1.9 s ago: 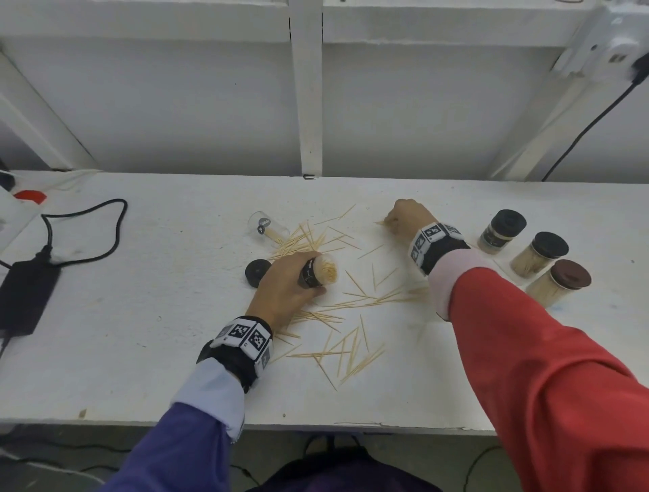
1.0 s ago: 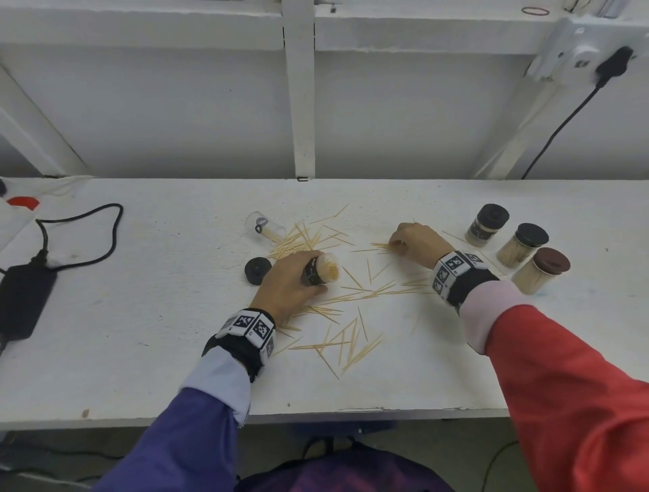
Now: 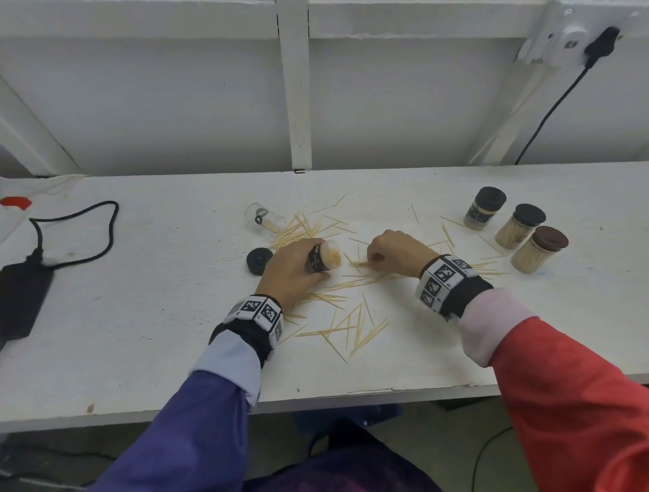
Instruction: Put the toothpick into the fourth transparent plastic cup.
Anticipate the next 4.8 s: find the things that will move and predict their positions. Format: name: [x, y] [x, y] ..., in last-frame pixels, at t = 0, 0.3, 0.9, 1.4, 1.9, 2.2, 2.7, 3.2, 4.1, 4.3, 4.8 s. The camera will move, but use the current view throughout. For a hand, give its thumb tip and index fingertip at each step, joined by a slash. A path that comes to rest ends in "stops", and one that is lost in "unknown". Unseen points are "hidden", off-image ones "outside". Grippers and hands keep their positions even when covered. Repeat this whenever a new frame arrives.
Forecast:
small bunch of toothpicks: [360, 264] [360, 264] [348, 245] [328, 241] [331, 240] [333, 238] [331, 239] [330, 236] hidden hidden hidden
right hand: [379, 260]/[383, 269] [380, 258]/[381, 265] [359, 242]/[357, 245] [335, 234]/[327, 228] [333, 241]/[334, 237] [332, 229]/[331, 231] [330, 238]/[332, 233] [341, 230]/[339, 229] [395, 278]/[389, 270] [396, 273]/[395, 274] [388, 258]/[388, 259]

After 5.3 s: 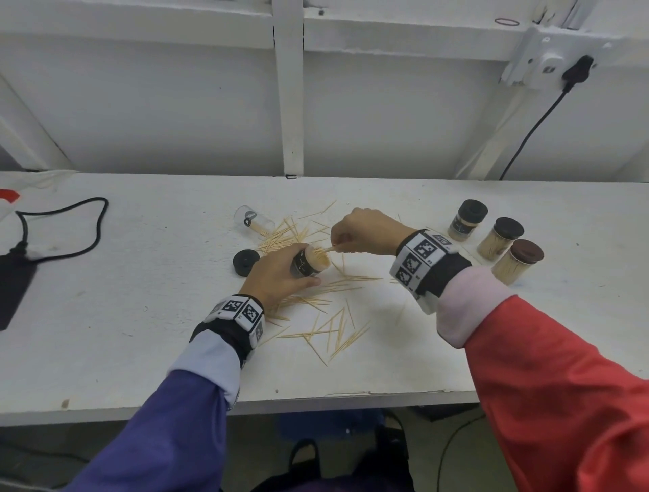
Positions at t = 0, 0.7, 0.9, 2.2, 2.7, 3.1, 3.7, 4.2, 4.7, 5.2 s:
small bunch of toothpicks: [327, 250] [322, 251] [331, 247] [316, 245] [315, 249] [311, 241] hidden hidden hidden hidden
left hand: [321, 280]/[312, 252] [321, 278]/[312, 252] [319, 277]/[311, 251] [320, 277]/[311, 252] [322, 279]/[315, 252] [319, 269]/[308, 243] [311, 264]/[300, 227] [308, 265]/[300, 224] [314, 272]/[309, 233] [312, 268]/[299, 237]
right hand: [334, 245]/[338, 246] [316, 245]/[320, 245] [319, 239]/[319, 241] [322, 241]/[323, 238] [315, 245]/[320, 239] [313, 237]/[314, 235] [310, 263]/[310, 234] [317, 267]/[316, 237] [323, 275]/[322, 244] [362, 293]/[359, 275]

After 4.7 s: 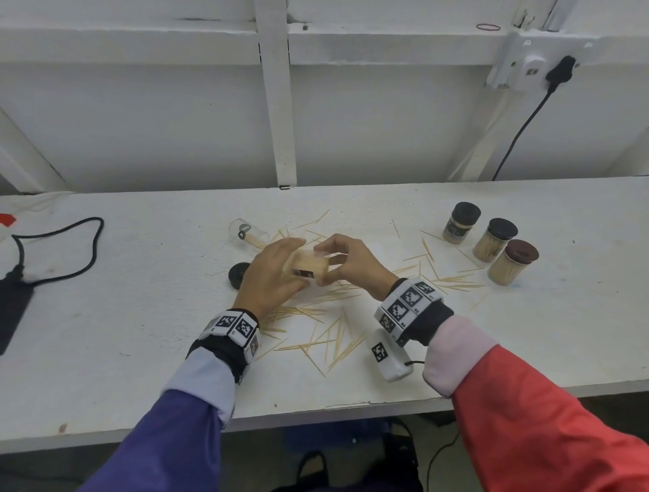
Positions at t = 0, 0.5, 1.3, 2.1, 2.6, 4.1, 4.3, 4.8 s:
small bunch of toothpicks: [343, 288] [343, 288] [344, 289] [338, 265] [324, 249] hidden hidden hidden
left hand: [309, 283]/[303, 243] [308, 278]/[294, 248] [310, 282]/[299, 254] stops
right hand: [318, 286]/[316, 254] [359, 301]/[356, 283] [366, 289]/[366, 288] [349, 260]/[350, 263] [317, 254]/[319, 251] [344, 298]/[336, 292] [346, 292]/[341, 293] [347, 285]/[347, 289]

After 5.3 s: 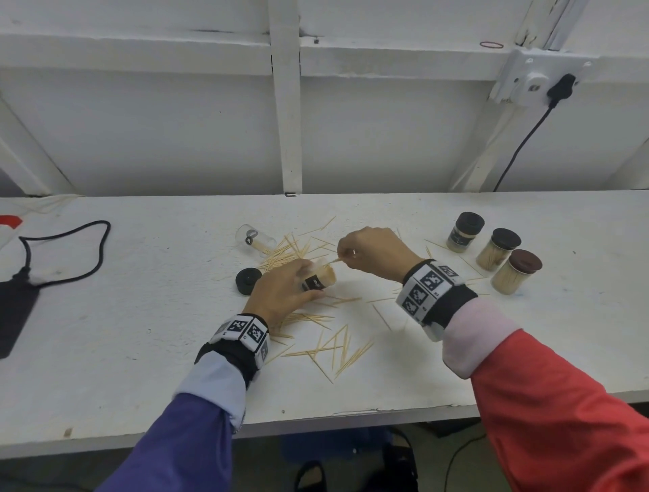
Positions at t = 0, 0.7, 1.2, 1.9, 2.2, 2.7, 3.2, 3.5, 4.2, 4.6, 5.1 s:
small bunch of toothpicks: hidden hidden [440, 282] [442, 286] [429, 271] [351, 244] hidden hidden hidden hidden hidden
right hand: [343, 253]/[341, 257] [373, 258]/[364, 244] [453, 294]/[443, 277] [455, 286]/[454, 289] [431, 272]/[429, 270] [354, 237]/[362, 219] [322, 253]/[318, 255] [354, 245]/[348, 234] [400, 294]/[399, 283] [403, 285]/[405, 285] [413, 297]/[405, 287]

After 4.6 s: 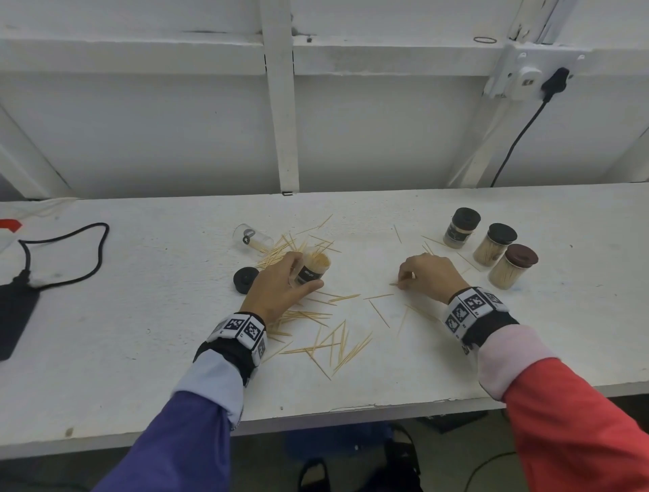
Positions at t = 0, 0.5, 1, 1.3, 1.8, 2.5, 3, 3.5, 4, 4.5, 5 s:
open clear toothpick jar with black label: [311, 268] [312, 268] [314, 269] [314, 270] [315, 271] [315, 272] [316, 273] [313, 270] [300, 262] [292, 255] [297, 259]
small bunch of toothpicks: [398, 284] [399, 285] [399, 289] [397, 287] [397, 292] [379, 266] [320, 259] [319, 250] hidden hidden hidden
left hand: [321, 282]/[304, 259] [322, 282]/[305, 260] [323, 283]/[307, 262] [323, 284]/[307, 262] [323, 285]/[307, 265] [324, 287]/[308, 266] [325, 287]/[311, 267] [325, 282]/[309, 262] [317, 270]/[299, 258] [306, 265]/[284, 251] [309, 270]/[287, 255]
right hand: [400, 281]/[402, 282] [410, 293]/[402, 283] [409, 289]/[410, 287] [409, 284]/[406, 286] [407, 287]/[409, 288] [382, 264]/[385, 269] [327, 251]/[322, 255] [329, 239]/[314, 239] [304, 261]/[305, 233] [322, 284]/[324, 263] [344, 359]/[327, 321]

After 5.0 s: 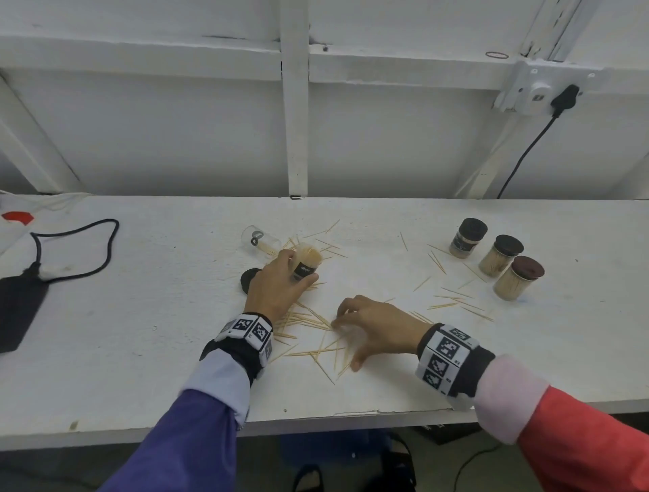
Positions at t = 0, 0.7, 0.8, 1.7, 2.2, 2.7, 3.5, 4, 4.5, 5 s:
open clear toothpick jar with black label: [304, 263] [305, 264] [306, 264] [321, 276] [326, 284] [320, 273] [312, 264] stops
small bunch of toothpicks: [348, 357] [333, 347] [334, 347] [347, 263] [337, 272] [330, 256] hidden hidden hidden hidden
left hand: [317, 274]/[295, 258] [317, 274]/[296, 258] [318, 275]/[297, 259] [328, 293]/[315, 270] [332, 302]/[323, 275] [330, 287]/[315, 265] [324, 276]/[305, 258] stops
right hand: [348, 364]/[333, 325] [347, 338]/[351, 343] [349, 340]/[354, 345] [353, 270]/[360, 274] [342, 270]/[346, 271] [328, 239]/[328, 246] [334, 267]/[327, 238] [363, 332]/[358, 306] [365, 316]/[364, 316] [372, 316]/[374, 312]

